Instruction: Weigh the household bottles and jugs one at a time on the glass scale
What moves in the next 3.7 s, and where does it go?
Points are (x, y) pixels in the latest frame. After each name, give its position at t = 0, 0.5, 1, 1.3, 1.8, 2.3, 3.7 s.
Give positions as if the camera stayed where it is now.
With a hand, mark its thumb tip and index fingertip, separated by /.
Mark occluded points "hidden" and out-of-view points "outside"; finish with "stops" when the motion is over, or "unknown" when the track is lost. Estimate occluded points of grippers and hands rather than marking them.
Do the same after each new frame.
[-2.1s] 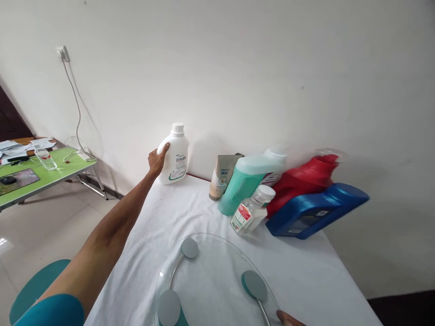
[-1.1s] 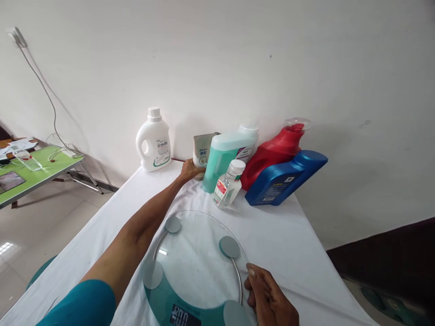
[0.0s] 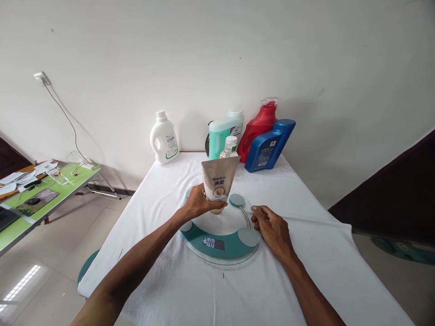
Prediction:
left hand: (226, 205)/(220, 196) (179, 185)/(180, 188) (180, 193)/(180, 194) stops

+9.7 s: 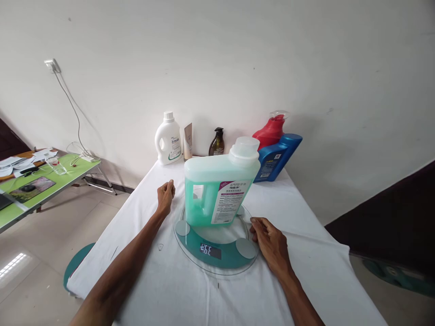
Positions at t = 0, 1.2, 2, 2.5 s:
left hand: (175, 177)/(174, 192) (180, 186)/(176, 197) stops

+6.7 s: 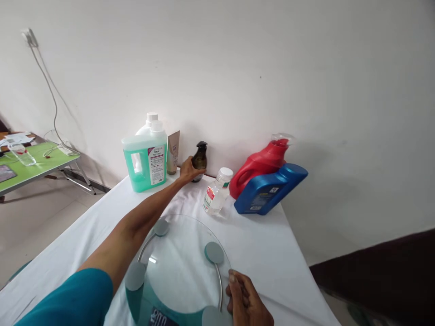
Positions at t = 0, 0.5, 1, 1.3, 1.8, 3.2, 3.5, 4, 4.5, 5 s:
dark pump bottle: (199, 162) (177, 210) (183, 232) stops
left hand: (205, 172)/(196, 163) (185, 230)/(177, 207) (189, 265)/(180, 235) (170, 242)/(172, 220) (142, 208)/(147, 215) (146, 210)/(150, 219) (146, 211)/(151, 219) (147, 211)/(150, 220) (146, 212)/(150, 220) (145, 220)/(144, 201)
right hand: (232, 274)/(225, 280) (224, 276)/(222, 280) stops

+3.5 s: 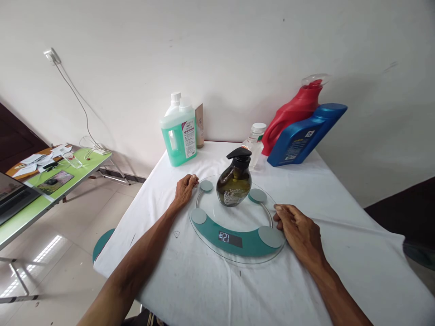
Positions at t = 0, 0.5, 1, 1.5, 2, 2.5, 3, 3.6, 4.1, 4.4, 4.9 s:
dark pump bottle: (234, 182) (234, 182) (234, 182) (234, 182) (234, 180) (208, 138) (207, 132) (208, 131) (208, 136) stops
small clear bottle with white cap: (253, 146) (253, 146) (253, 146) (253, 146) (253, 146) (253, 146) (253, 146) (253, 146) (255, 147) (250, 147) (231, 170)
left hand: (195, 174)/(198, 182) (195, 174)/(198, 183) (195, 175)/(198, 183) (201, 176)/(191, 167) (254, 199)/(229, 169) (223, 148)/(205, 138) (217, 139)/(206, 132) (217, 138)/(203, 129) (270, 158)/(247, 140) (259, 154)/(247, 145) (246, 181)/(232, 168)

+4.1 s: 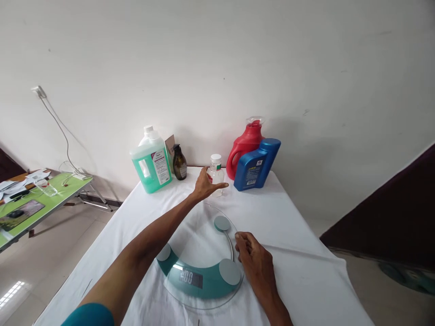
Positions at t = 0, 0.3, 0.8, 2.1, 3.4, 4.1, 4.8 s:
small clear bottle with white cap: (216, 175) (214, 175) (190, 200) (194, 212) stops
left hand: (228, 185)/(211, 169) (221, 181)/(211, 173) (201, 211)/(191, 198) (157, 203)/(164, 211) (160, 205)/(164, 212) (160, 206)/(164, 212) (162, 208)/(164, 212)

